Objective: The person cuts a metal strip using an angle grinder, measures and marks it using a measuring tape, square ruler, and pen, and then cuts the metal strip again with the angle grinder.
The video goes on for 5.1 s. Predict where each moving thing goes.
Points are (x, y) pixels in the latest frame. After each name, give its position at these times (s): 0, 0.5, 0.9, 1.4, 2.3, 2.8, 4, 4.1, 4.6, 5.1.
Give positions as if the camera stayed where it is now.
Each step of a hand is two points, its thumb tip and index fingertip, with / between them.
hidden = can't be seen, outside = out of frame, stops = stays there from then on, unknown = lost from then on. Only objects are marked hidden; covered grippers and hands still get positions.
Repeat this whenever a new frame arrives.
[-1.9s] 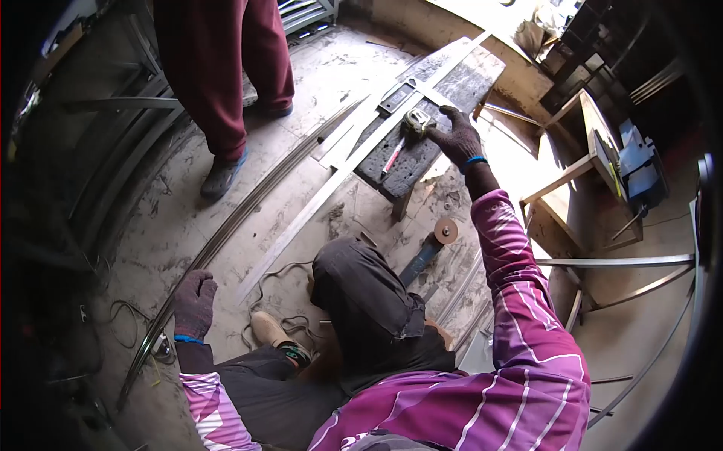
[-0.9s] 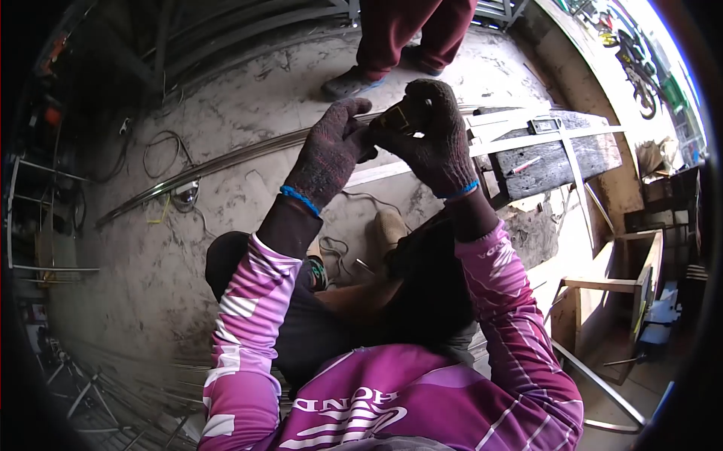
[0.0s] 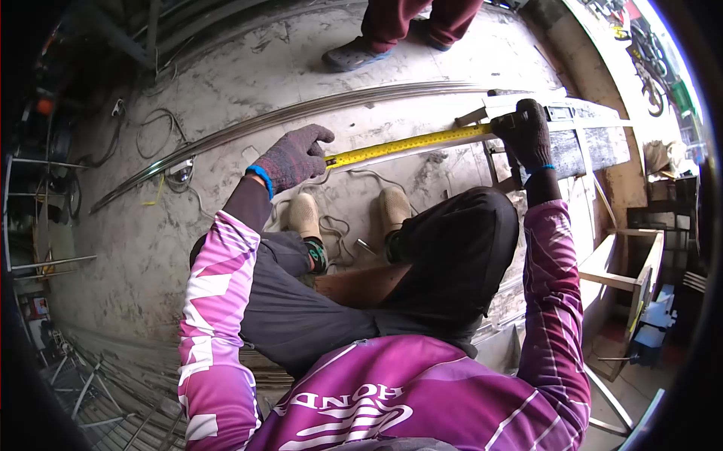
tape measure with yellow blade: (502, 126) (512, 125) (509, 122) (514, 124) (497, 133) (517, 130) (519, 127) (520, 128) (519, 128) (512, 133)
left hand: (320, 166)/(328, 140) (329, 166)/(336, 144) (331, 161)/(337, 152) (332, 161)/(336, 155) (312, 178)/(314, 180) (313, 179)/(312, 175) (313, 177)/(310, 173) (314, 178)/(312, 176) (317, 179)/(319, 175) (312, 176)/(314, 172)
right hand: (496, 123)/(512, 111) (505, 125)/(521, 108) (504, 121)/(519, 106) (509, 126)/(517, 111) (494, 131)/(501, 118) (512, 130)/(520, 119) (520, 121)/(518, 116) stops

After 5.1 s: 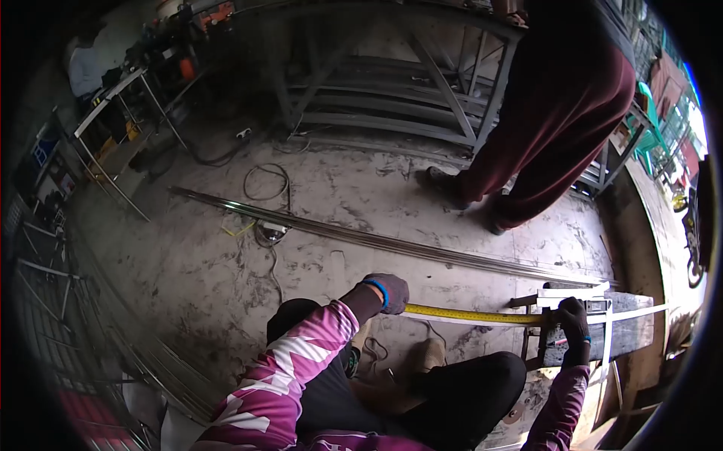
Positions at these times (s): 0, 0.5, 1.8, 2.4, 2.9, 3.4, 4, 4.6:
left hand: (398, 307)/(398, 303) (399, 309)/(404, 304) (413, 312)/(419, 309) (433, 317)/(429, 314) (435, 314)/(427, 317) (434, 313)/(428, 314) (435, 314)/(431, 311) (440, 314)/(434, 311)

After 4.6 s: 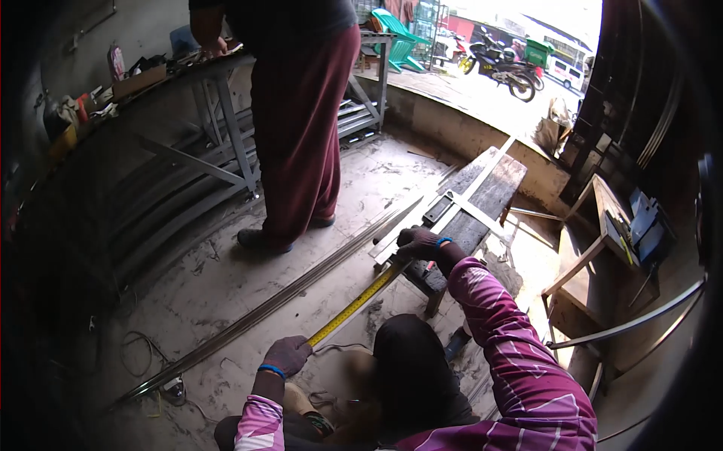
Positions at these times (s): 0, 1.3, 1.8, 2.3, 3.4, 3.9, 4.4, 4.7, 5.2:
tape measure with yellow blade: (401, 259) (397, 265) (400, 263) (402, 261) (400, 260) (368, 275) (365, 288) (395, 259) (406, 254)
left hand: (309, 347)/(306, 347) (280, 364)/(279, 356) (215, 325)/(187, 302) (272, 360)/(266, 351) (403, 285)/(388, 262) (360, 281)/(357, 268) (271, 372)/(274, 353) (262, 379)/(264, 365) (265, 374)/(268, 366)
right hand: (398, 254)/(401, 247) (400, 255)/(402, 249) (401, 255)/(402, 248) (400, 255)/(401, 248) (401, 253)/(404, 244) (370, 275)/(373, 264) (363, 289)/(370, 274) (394, 259)/(398, 250) (406, 249)/(410, 241)

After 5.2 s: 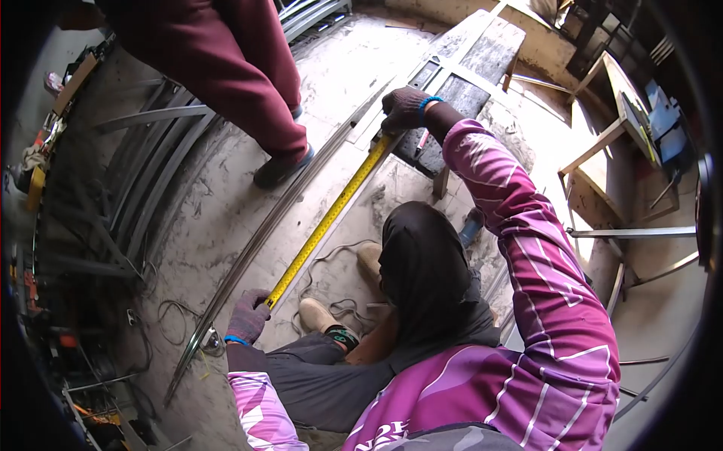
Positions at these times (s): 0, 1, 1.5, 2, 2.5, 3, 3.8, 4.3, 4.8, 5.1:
tape measure with yellow blade: (389, 133) (399, 126) (397, 126) (397, 124) (397, 123) (395, 126) (392, 125) (396, 121) (400, 112) (398, 111)
left hand: (266, 307)/(269, 296) (265, 306)/(268, 298) (266, 307)/(269, 298) (267, 308)/(270, 299) (267, 309)/(271, 300) (266, 307)/(272, 298) (278, 294)/(277, 287) (284, 286)/(282, 278) stops
right hand: (388, 128)/(392, 117) (399, 122)/(405, 114) (395, 121)/(398, 113) (394, 118)/(399, 111) (395, 121)/(395, 112) (394, 123)/(396, 109) (389, 118)/(394, 104) (386, 99)/(395, 85) (444, 124)/(428, 116) (432, 130)/(427, 123)

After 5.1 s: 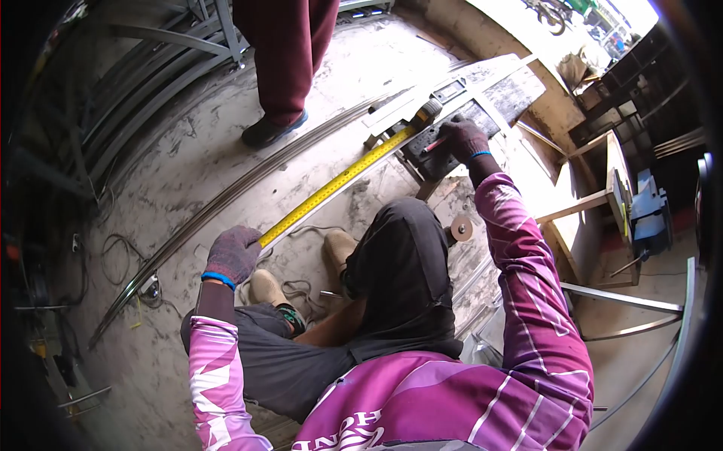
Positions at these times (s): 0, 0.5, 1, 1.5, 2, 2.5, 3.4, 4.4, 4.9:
red and white marker pen: (436, 143) (439, 122) (272, 168) (287, 175) (292, 178) (290, 169) (311, 145) (300, 172) (305, 170)
left hand: (258, 246)/(258, 238) (261, 246)/(260, 238) (265, 238)/(269, 229) (279, 222)/(278, 212) (290, 215)/(280, 201) (284, 210)/(284, 207) (278, 201)/(278, 207) (234, 259)/(235, 258) (229, 304)/(235, 278)
right hand: (444, 141)/(442, 134) (425, 149)/(429, 122) (271, 194)/(267, 187) (280, 198)/(276, 186) (282, 199)/(279, 190) (278, 186)/(279, 191) (297, 150)/(292, 159) (281, 180)/(274, 169) (288, 177)/(278, 162)

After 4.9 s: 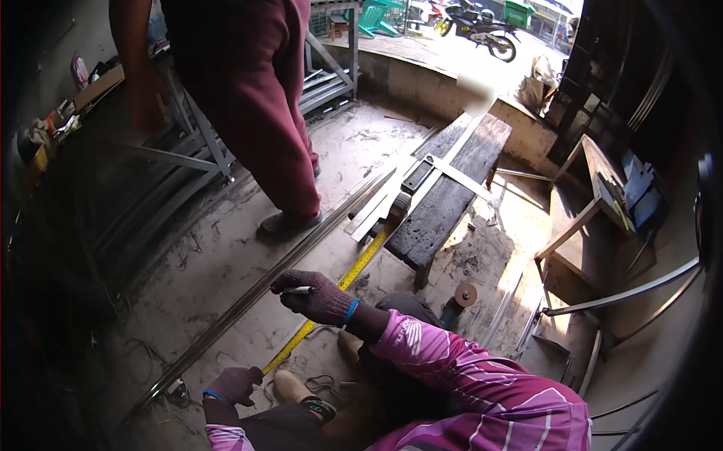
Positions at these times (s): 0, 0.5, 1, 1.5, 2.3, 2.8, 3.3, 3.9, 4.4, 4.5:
tape measure with yellow blade: (399, 210) (378, 228) (371, 236) (389, 222) (377, 230) (387, 216) (383, 224) stops
red and white marker pen: (297, 290) (316, 269) (315, 271) (311, 276) (319, 274) (366, 230) (398, 198) (394, 208) stops
left hand: (255, 402)/(257, 380) (254, 407)/(256, 386) (258, 385)/(261, 387) (258, 386)/(256, 389) (254, 374)/(253, 376) (255, 377)/(254, 375) (255, 377)/(255, 373) (255, 377)/(253, 370) stops
right hand: (284, 297)/(274, 286) (290, 277)/(286, 264) (291, 282)/(286, 270) (294, 286)/(284, 275) (290, 287)/(283, 275) (316, 253)/(308, 241) (381, 215)/(387, 186) (385, 221)/(387, 192) stops

